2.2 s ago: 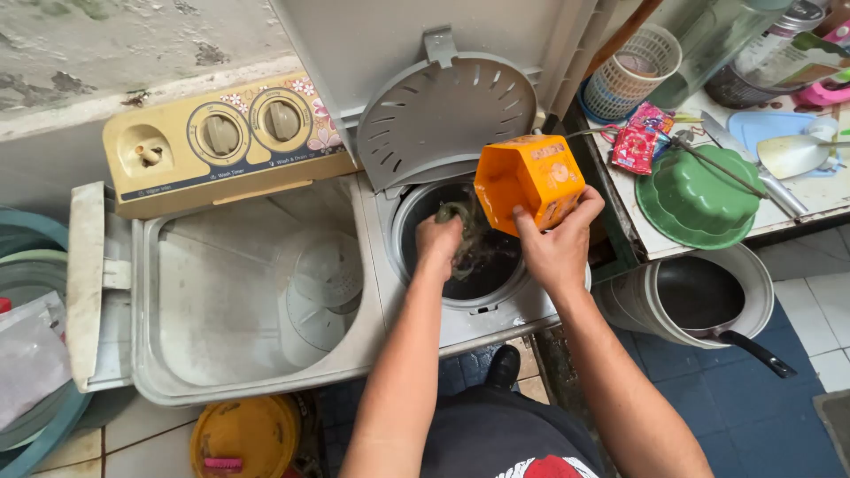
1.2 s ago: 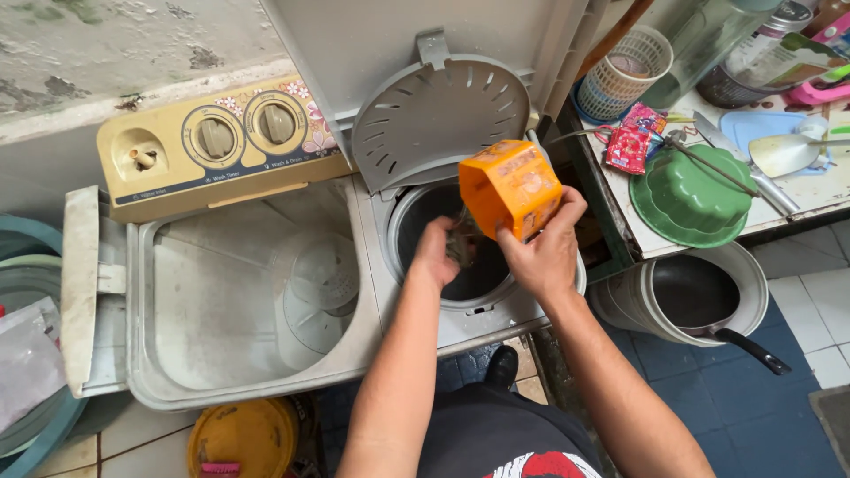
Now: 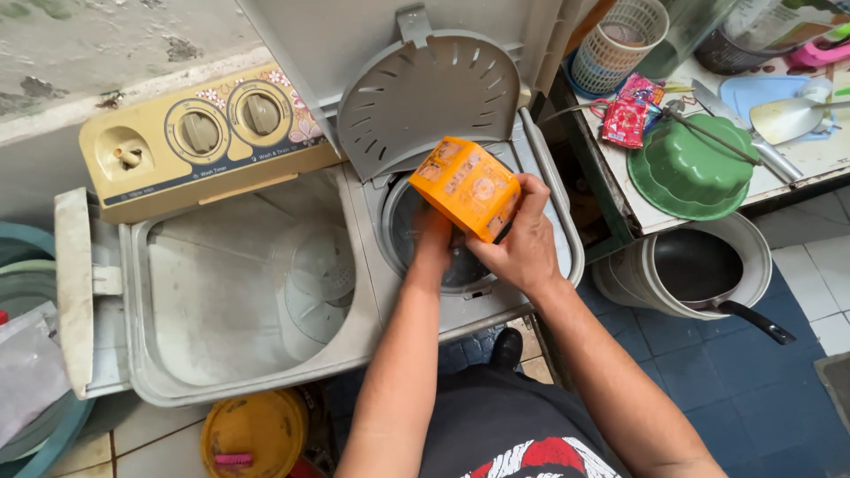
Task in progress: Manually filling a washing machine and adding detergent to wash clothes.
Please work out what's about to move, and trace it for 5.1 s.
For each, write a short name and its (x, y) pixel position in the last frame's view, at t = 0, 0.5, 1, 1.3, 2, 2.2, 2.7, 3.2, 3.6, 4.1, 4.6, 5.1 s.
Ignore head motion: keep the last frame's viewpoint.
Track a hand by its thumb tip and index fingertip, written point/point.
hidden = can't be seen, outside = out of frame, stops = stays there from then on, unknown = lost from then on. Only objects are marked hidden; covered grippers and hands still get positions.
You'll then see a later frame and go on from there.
orange hexagonal water scoop: (466, 187) (485, 186) (483, 187) (495, 183) (392, 206) (288, 275) (91, 468) outside outside outside outside outside
green cleaning rag: hidden hidden hidden (442, 223) (360, 280) (259, 353) outside outside outside outside stops
left hand: (444, 193)/(451, 194) (438, 190)/(444, 183) (450, 200)/(452, 203) (468, 220)/(444, 206) (332, 245)/(369, 245) (236, 315)/(267, 303) outside outside outside outside outside outside
right hand: (470, 229)/(518, 176) (491, 225)/(541, 173) (492, 227)/(542, 172) (497, 220)/(548, 174) (405, 235)/(433, 207) (318, 299)/(305, 296) (112, 459)/(128, 442) outside outside outside outside outside

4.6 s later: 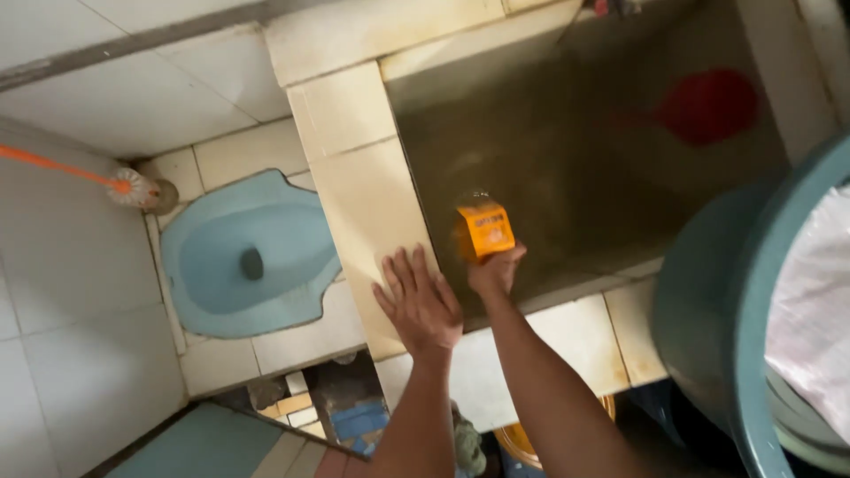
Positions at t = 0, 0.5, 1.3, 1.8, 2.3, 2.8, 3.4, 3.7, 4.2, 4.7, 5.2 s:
orange hexagonal water scoop: (485, 230) (497, 235) outside outside outside outside outside outside outside outside outside
left hand: (439, 274)/(416, 245) (445, 275)/(420, 246) outside outside outside outside outside outside outside outside outside
right hand: (468, 255)/(516, 241) (512, 264)/(494, 253) outside outside outside outside outside outside outside outside outside

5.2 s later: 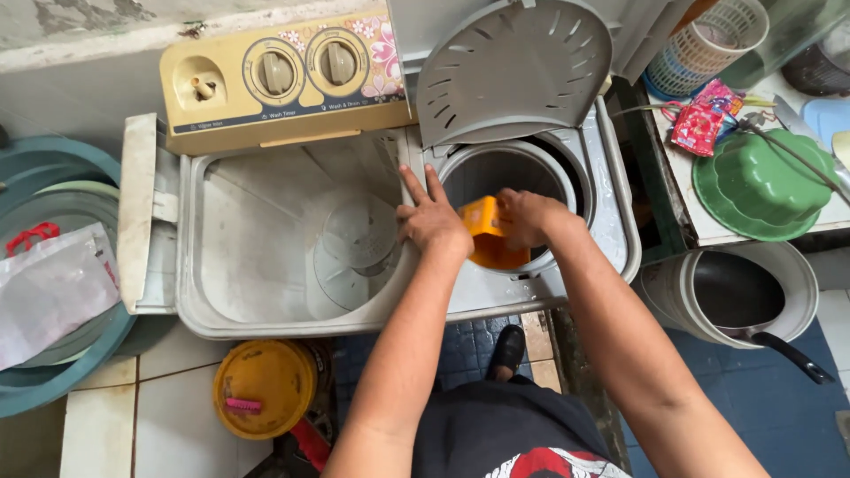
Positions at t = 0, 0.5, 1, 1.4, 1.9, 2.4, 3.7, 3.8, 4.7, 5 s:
orange hexagonal water scoop: (493, 232) (496, 224) (506, 189) (508, 187) (513, 192) (495, 165) (125, 419) (127, 428) (34, 466) (59, 430)
left hand: (456, 236)/(425, 167) (466, 246)/(429, 169) (443, 218)/(427, 168) (443, 220)/(427, 168) (440, 218)/(425, 168) (438, 191)/(426, 179) (85, 461)/(97, 436) (82, 472)/(99, 447) outside outside
right hand: (506, 242)/(503, 200) (510, 247)/(517, 197) (532, 206)/(532, 163) (533, 211)/(535, 160) (528, 217)/(545, 162) (526, 152)/(537, 137) (112, 413)/(141, 398) (120, 421)/(149, 405) outside/(59, 425) (89, 452)/(70, 406)

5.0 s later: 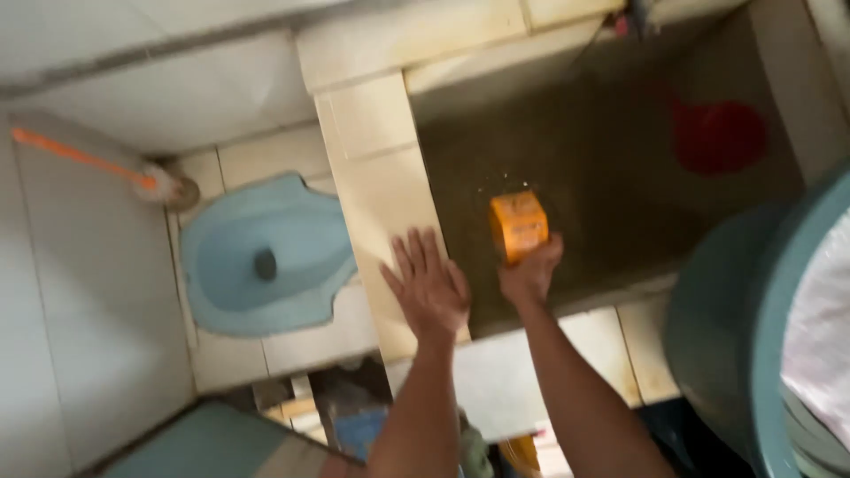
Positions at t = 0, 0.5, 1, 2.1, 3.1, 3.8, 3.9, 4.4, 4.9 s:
orange hexagonal water scoop: (519, 224) (500, 240) (609, 383) outside outside outside outside outside outside
left hand: (450, 267)/(424, 232) (448, 260)/(422, 225) (488, 330)/(483, 313) outside outside outside outside outside outside
right hand: (499, 263)/(555, 233) (514, 267)/(513, 245) (643, 430)/(633, 374) outside outside outside outside outside outside

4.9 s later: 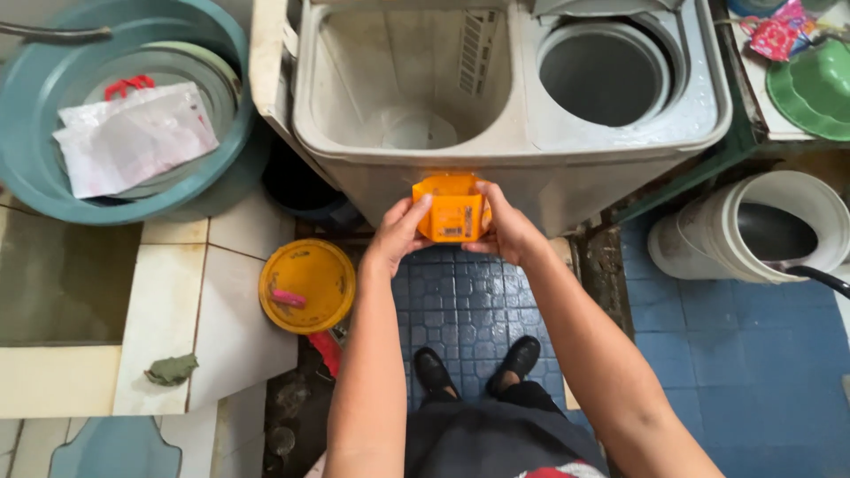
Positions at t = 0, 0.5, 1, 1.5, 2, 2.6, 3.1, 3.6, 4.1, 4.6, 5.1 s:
orange hexagonal water scoop: (449, 208) (500, 212) (577, 212) (652, 210) (636, 199) (521, 195) (400, 214) (377, 258) (339, 264) (273, 263) (112, 322)
left hand: (420, 199)/(430, 200) (498, 226)/(481, 204) (573, 234)/(561, 211) (651, 228)/(633, 215) (627, 212)/(614, 209) (507, 199)/(497, 207) (362, 193)/(373, 214) (343, 251)/(347, 246) (304, 269)/(302, 266) (231, 290)/(233, 285) (128, 353)/(70, 383)
right hand: (482, 183)/(464, 210) (538, 181)/(517, 219) (624, 180)/(591, 221) (700, 171)/(671, 223) (683, 170)/(658, 223) (555, 166)/(555, 219) (432, 187)/(432, 222) (389, 248)/(390, 258) (352, 260)/(350, 259) (279, 256)/(288, 250) (109, 314)/(144, 287)

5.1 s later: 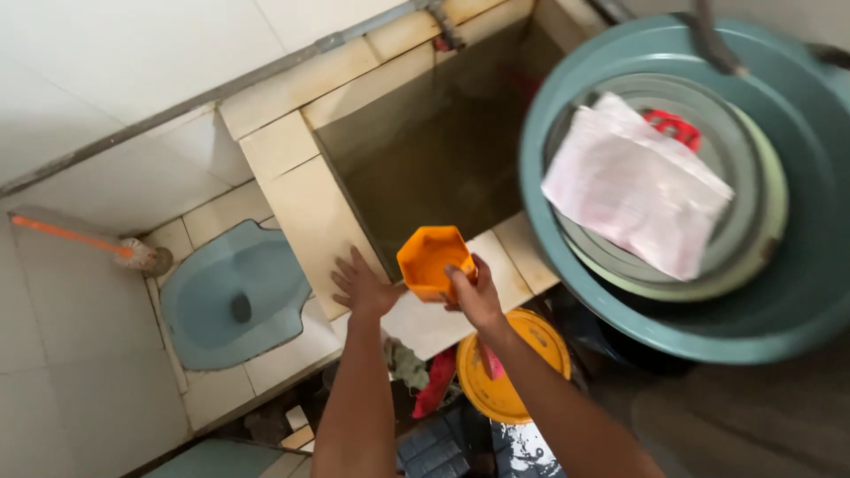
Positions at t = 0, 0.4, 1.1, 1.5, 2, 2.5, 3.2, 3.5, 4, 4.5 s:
orange hexagonal water scoop: (436, 263) (426, 211) (405, 218) (509, 264) outside outside outside outside outside outside
left hand: (403, 277)/(351, 248) (404, 294)/(341, 233) (407, 291)/(341, 234) (430, 299)/(391, 282) (836, 428)/(843, 410) outside outside outside outside outside
right hand: (450, 267)/(475, 256) (411, 234)/(446, 195) (426, 230)/(431, 210) (559, 278)/(533, 261) outside outside outside outside outside outside

